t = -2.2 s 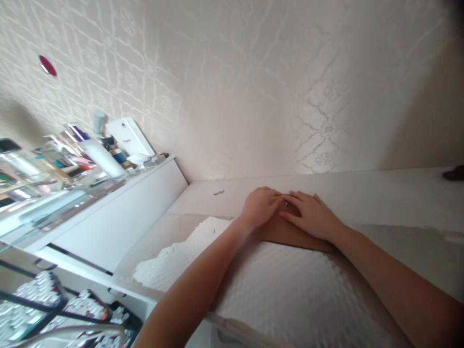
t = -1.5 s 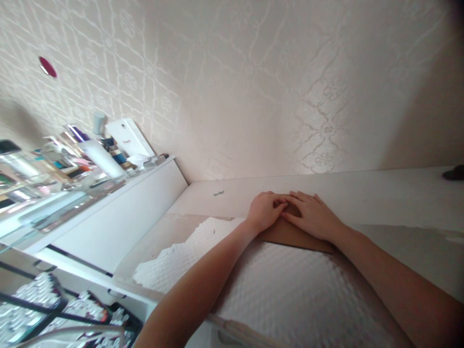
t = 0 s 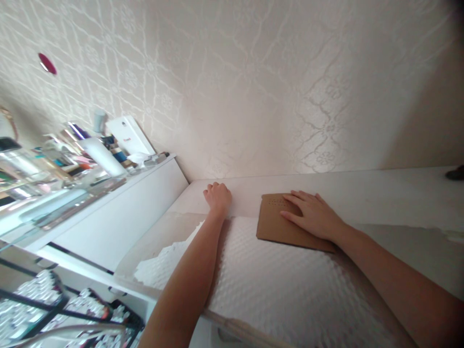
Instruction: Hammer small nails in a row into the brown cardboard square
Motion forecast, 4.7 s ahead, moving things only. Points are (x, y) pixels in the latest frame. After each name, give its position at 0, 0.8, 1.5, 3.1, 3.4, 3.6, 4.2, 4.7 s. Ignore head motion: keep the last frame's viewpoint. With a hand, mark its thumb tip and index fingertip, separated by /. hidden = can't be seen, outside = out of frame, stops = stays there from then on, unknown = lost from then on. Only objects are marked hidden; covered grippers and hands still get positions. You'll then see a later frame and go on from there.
brown cardboard square: (289, 223) (289, 223) (290, 223) (173, 212) stops
dark brown hammer: (457, 174) (457, 174) (457, 174) hidden (390, 189) (303, 187) (209, 193) (208, 196)
left hand: (225, 189)/(225, 191) (225, 189)/(225, 191) (350, 247)/(318, 213) (191, 219)/(194, 209) (192, 219)/(194, 209) (191, 219)/(193, 209) (192, 222)/(193, 211) (191, 223)/(195, 215)
right hand: (282, 212)/(284, 197) (282, 211)/(283, 197) (329, 194)/(320, 189) unknown

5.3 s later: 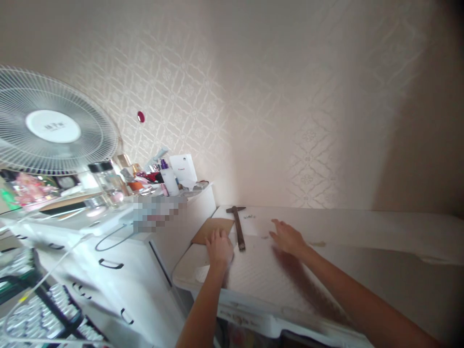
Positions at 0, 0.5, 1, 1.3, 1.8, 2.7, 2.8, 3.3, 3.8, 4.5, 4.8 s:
left hand: (225, 238)/(225, 233) (224, 234)/(222, 231) (263, 223)/(261, 217) (317, 227)/(308, 219) (336, 238)/(323, 228) (337, 240)/(324, 229) unknown
right hand: (272, 232)/(272, 222) (342, 242)/(345, 234) (340, 240)/(345, 238) (343, 238)/(349, 238) (341, 240)/(340, 230) stops

